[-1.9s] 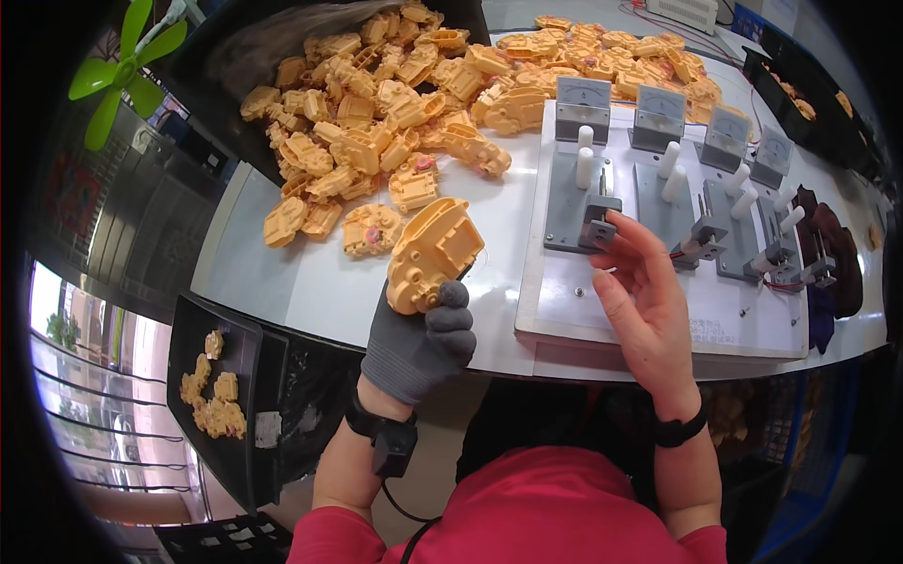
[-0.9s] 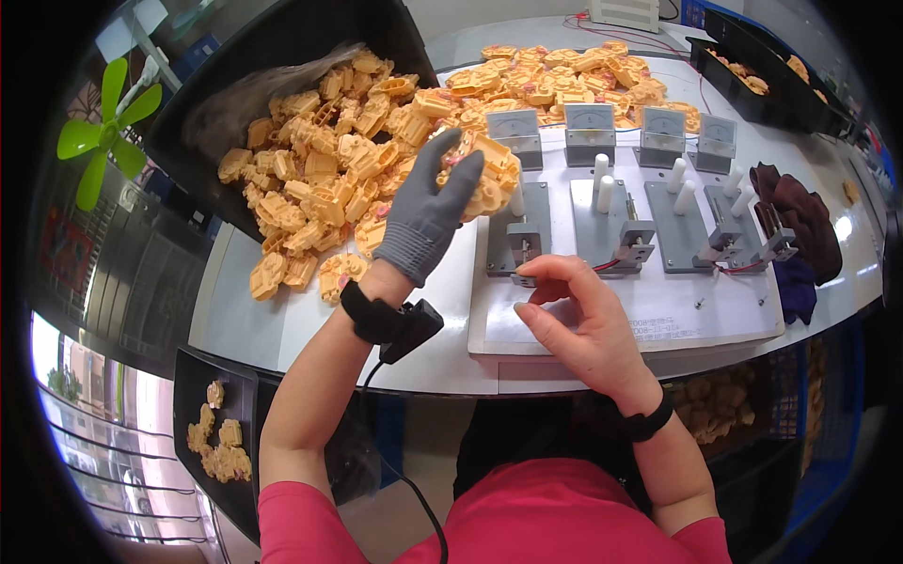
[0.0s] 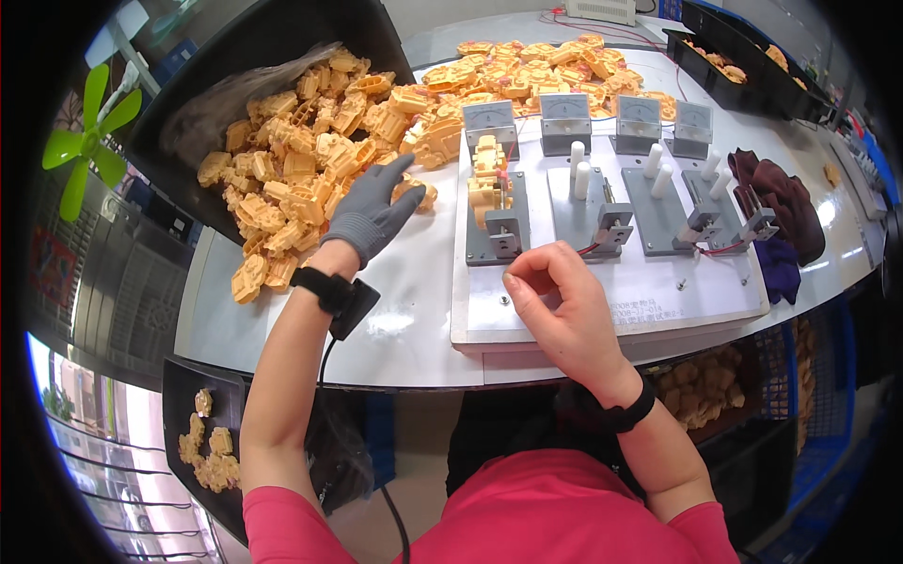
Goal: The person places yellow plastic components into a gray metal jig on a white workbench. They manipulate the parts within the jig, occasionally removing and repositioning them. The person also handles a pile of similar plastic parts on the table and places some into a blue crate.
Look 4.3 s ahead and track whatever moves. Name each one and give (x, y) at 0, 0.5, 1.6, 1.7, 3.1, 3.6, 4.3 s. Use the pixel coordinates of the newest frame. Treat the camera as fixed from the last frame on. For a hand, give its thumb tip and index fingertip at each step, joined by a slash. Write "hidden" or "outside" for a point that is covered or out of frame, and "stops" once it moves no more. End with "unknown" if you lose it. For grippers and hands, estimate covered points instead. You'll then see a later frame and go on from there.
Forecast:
yellow plastic gearbox: (416, 195) hidden (349, 332) (351, 351) (353, 363) (412, 374) (460, 330)
left hand: (421, 192)/(404, 155) (441, 230)/(439, 189) (306, 304)/(350, 289) (322, 333)/(345, 307) (334, 354)/(345, 314) (362, 340)/(401, 292) (485, 399)/(384, 315)
right hand: (511, 290)/(514, 274) (500, 295)/(495, 286) (510, 320)/(510, 291) (552, 313)/(543, 264) (501, 157)/(497, 118) (465, 413)/(467, 358) (492, 379)/(499, 299)

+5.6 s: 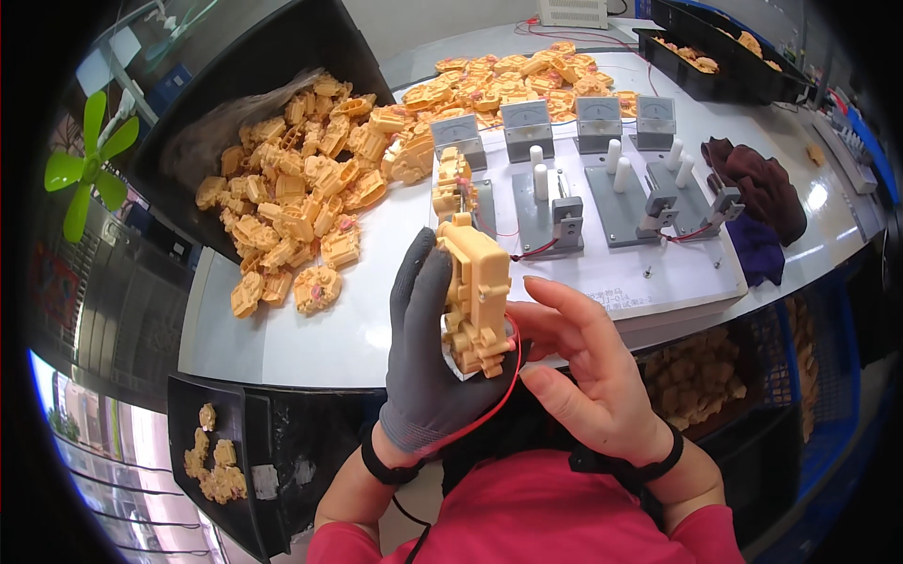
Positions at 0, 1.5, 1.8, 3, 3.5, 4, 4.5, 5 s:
yellow plastic gearbox: (474, 296) (464, 129) (476, 120) (538, 182) stops
yellow plastic gearbox: (316, 289) hidden hidden hidden (319, 286) (369, 298) (366, 333) (367, 334)
left hand: (509, 350)/(432, 248) (446, 100)/(460, 135) (466, 135)/(469, 92) (545, 162)/(524, 129) (327, 305)/(302, 270) (378, 320)/(360, 280) (378, 348)/(355, 316) (381, 349)/(356, 319)
right hand: (523, 380)/(532, 281) (552, 274)/(563, 238) (545, 282)/(556, 246) (563, 266)/(581, 230) (547, 286)/(561, 281) (571, 273)/(582, 262) (596, 269)/(595, 244) (580, 287)/(584, 280)

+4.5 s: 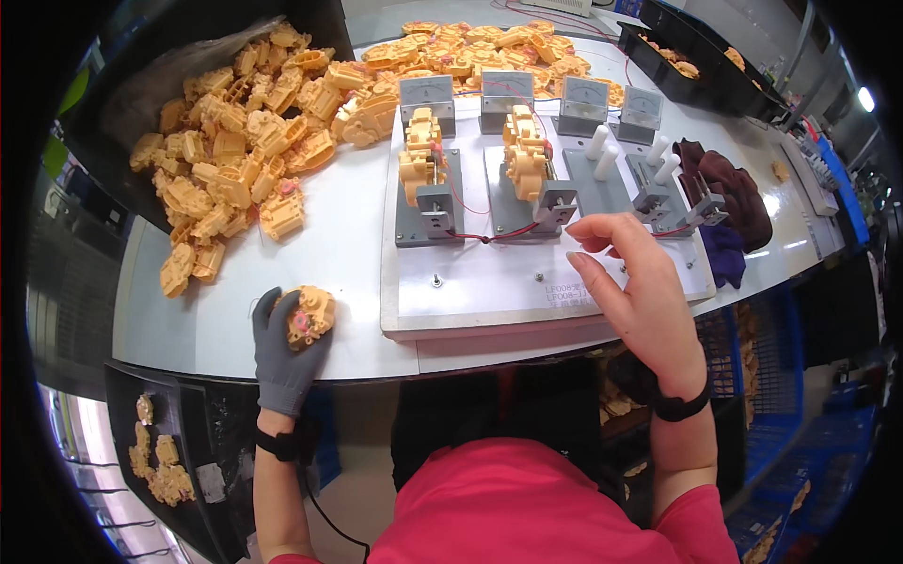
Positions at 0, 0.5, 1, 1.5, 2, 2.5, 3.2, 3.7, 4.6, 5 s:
yellow plastic gearbox: (308, 316) (320, 316) (325, 315) (331, 314) (341, 312) (306, 332) (338, 306) (336, 304) (350, 174) (368, 153)
gray sliding jig clamp: (650, 203) (650, 203) (650, 203) (650, 203) (650, 203) (650, 203) (650, 203) (650, 203) (635, 209) (629, 208)
left hand: (318, 330)/(294, 294) (322, 332)/(295, 298) (326, 333)/(296, 297) (326, 334)/(297, 298) (330, 335)/(300, 298) (273, 352)/(280, 315) (284, 328)/(318, 288) (269, 330)/(301, 287) (360, 254)/(339, 190) (357, 194)/(376, 125)
right hand: (580, 260)/(580, 233) (555, 276)/(559, 268) (556, 274)/(559, 264) (569, 122)/(561, 103) (517, 170)/(532, 155) (599, 309)/(587, 258) (585, 291)/(578, 281) (688, 236)/(693, 210) (639, 234)/(649, 200) (635, 228)/(644, 202)

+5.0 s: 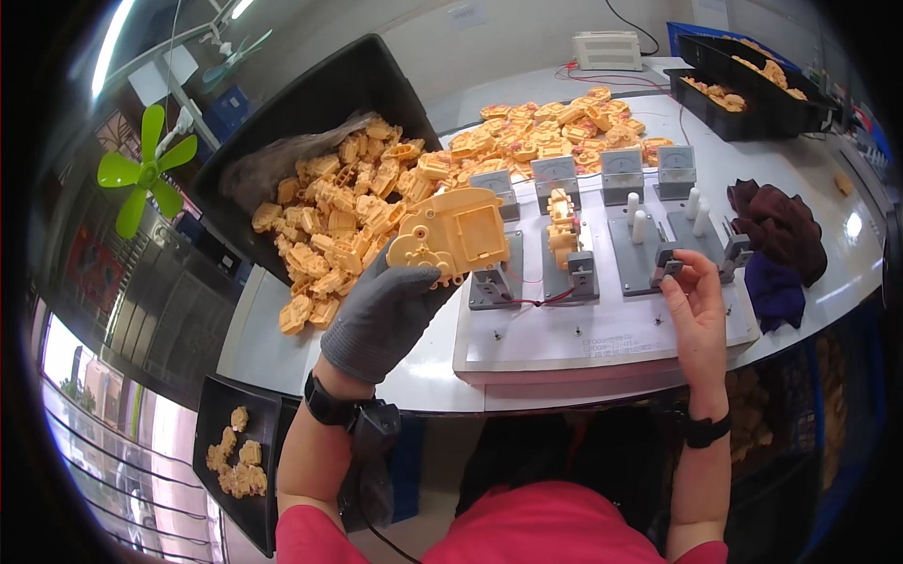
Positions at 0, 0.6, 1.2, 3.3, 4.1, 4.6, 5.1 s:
yellow plastic gearbox: (450, 235) (626, 180) (633, 226) (632, 218) stops
left hand: (422, 270)/(438, 223) (597, 172)/(624, 167) (616, 214)/(667, 205) (417, 348)/(401, 333) (417, 350)/(403, 336) (414, 353)/(405, 340) (418, 367)/(422, 354)
right hand: (666, 282)/(675, 255) (657, 289)/(667, 279) (654, 292)/(665, 279) unknown

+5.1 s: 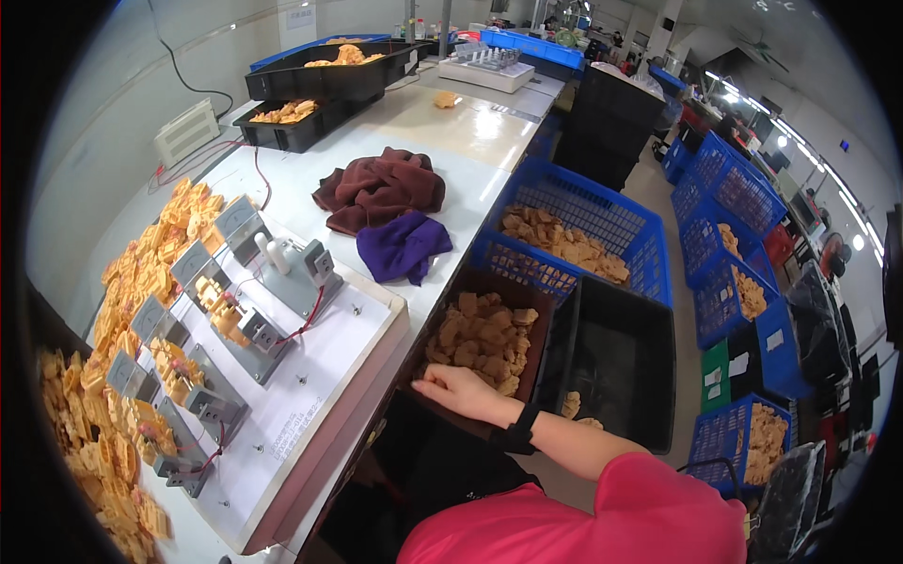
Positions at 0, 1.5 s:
left hand: outside/(224, 556) (342, 499)/(356, 477)
right hand: (414, 393)/(421, 390) (459, 468)/(451, 421)

